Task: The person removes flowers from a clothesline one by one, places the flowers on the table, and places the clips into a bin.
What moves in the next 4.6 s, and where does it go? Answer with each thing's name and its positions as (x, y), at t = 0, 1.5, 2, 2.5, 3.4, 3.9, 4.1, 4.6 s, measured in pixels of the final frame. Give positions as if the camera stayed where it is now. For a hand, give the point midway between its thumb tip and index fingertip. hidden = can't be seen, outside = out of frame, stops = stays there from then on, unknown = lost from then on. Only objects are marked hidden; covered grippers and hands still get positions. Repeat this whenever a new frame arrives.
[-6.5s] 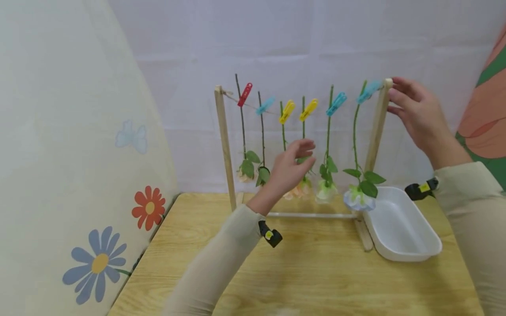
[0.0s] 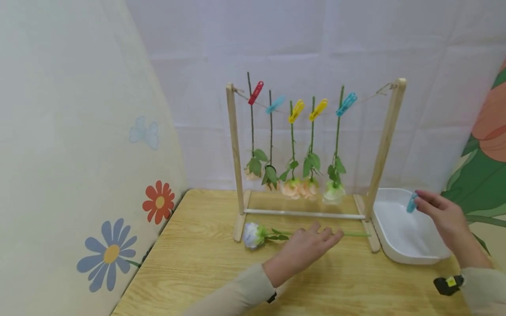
pale blue rose: (289, 234) (289, 233) (290, 246) (294, 249) stops
light blue clip: (412, 203) (409, 218) (397, 231) stops
left hand: (312, 234) (309, 237) (309, 236) (305, 217) (303, 178) (305, 155) (306, 149) (309, 134)
right hand: (392, 195) (388, 208) (387, 204) (383, 185) (377, 148) (368, 128) (363, 122) (356, 107)

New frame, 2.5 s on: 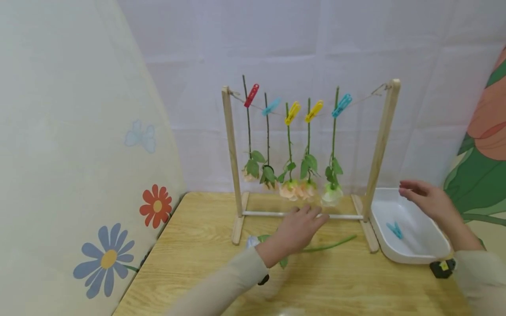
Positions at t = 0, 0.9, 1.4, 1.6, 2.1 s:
left hand: (304, 219) (300, 180) (302, 157) (303, 151) (306, 136)
right hand: (380, 185) (373, 148) (364, 129) (359, 122) (352, 108)

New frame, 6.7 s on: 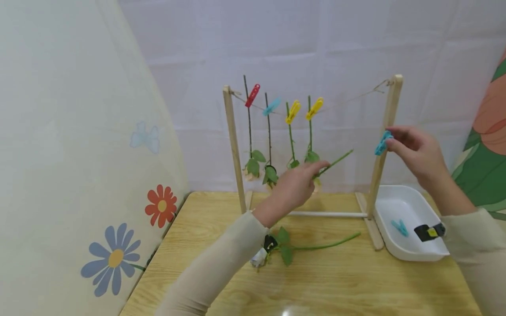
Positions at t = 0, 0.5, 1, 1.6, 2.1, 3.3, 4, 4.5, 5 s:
white rose: (305, 183) (297, 194) (294, 202) (296, 210) (297, 213) (297, 220) (299, 231) stops
teal clip: (383, 143) (391, 157) (405, 170) (411, 185) (413, 194) (421, 214) (411, 229) stops
left hand: (304, 171) (306, 181) (309, 188) (311, 197) (312, 203) (316, 215) (319, 218) (311, 209) (302, 192)
right hand: (366, 137) (378, 151) (391, 164) (396, 179) (395, 187) (403, 203) (403, 202) (389, 188) (376, 169)

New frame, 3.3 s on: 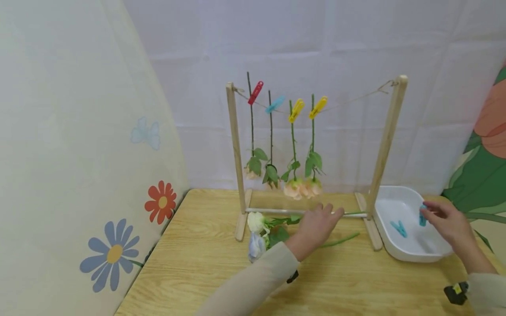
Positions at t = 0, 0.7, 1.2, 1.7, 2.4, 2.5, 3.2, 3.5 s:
white rose: (297, 219) (300, 230) stops
teal clip: (423, 215) (412, 230) stops
left hand: (316, 215) (319, 218) (311, 208) (303, 191) (291, 162) (290, 158) (288, 140) (292, 135)
right hand: (403, 205) (403, 203) (389, 189) (378, 170) (363, 146) (359, 143) (341, 120) (334, 111)

